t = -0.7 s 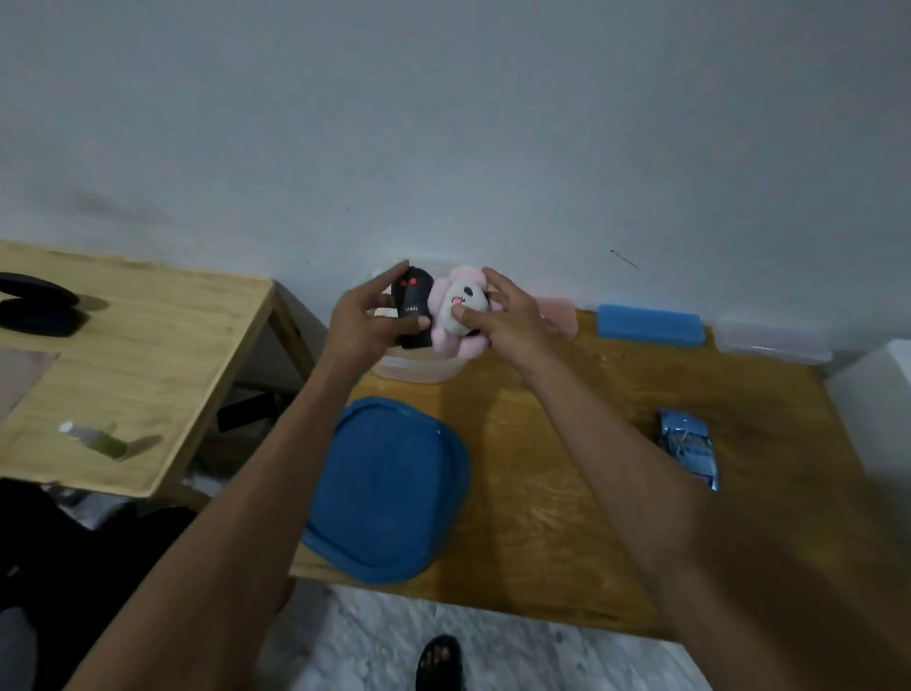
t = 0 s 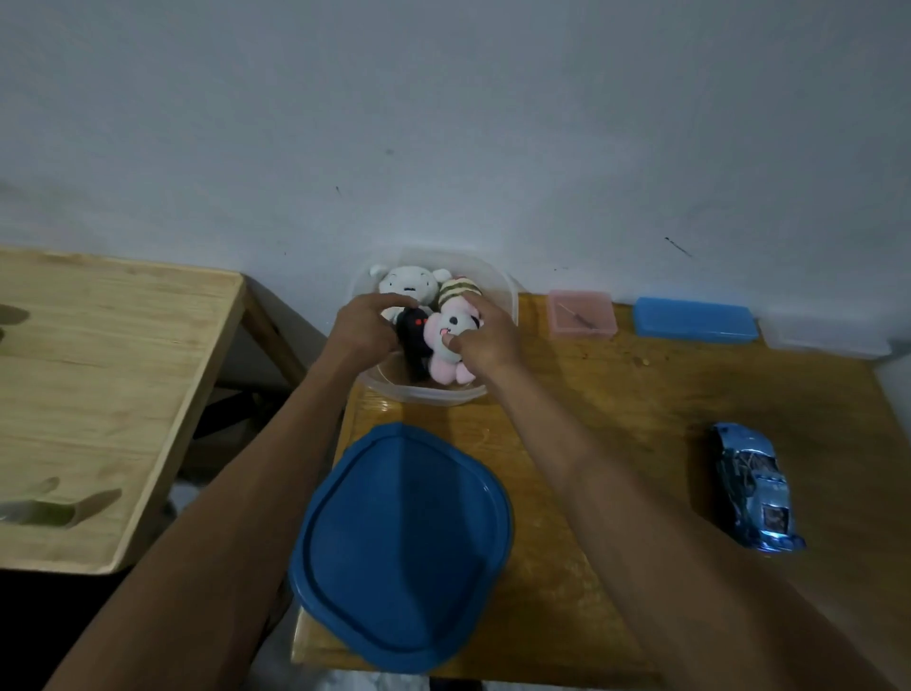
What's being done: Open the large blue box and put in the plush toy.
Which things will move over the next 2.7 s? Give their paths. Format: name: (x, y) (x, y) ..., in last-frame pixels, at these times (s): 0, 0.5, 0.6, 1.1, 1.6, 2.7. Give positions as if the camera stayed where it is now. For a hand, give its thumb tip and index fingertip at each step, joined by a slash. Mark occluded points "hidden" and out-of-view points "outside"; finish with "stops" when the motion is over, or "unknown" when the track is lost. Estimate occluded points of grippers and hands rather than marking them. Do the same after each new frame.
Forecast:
black plush toy with red eyes: (413, 338) (412, 353) (410, 353) (412, 357) (412, 357) hidden
pink and white plush toy: (450, 341) (451, 347) (457, 348) (471, 354) (471, 354) hidden
large blue box lid: (403, 544) (403, 544) (403, 544) (403, 544) (421, 573) (432, 319)
left hand: (386, 342)/(413, 308) (425, 338)/(412, 300) (420, 335)/(402, 300) (366, 485)/(336, 448) (398, 580)/(344, 514) (411, 329)/(359, 285)
right hand: (445, 331)/(467, 289) (451, 312)/(468, 271) (465, 307)/(481, 268) (490, 474)/(499, 451) (470, 580)/(510, 492) (461, 320)/(510, 275)

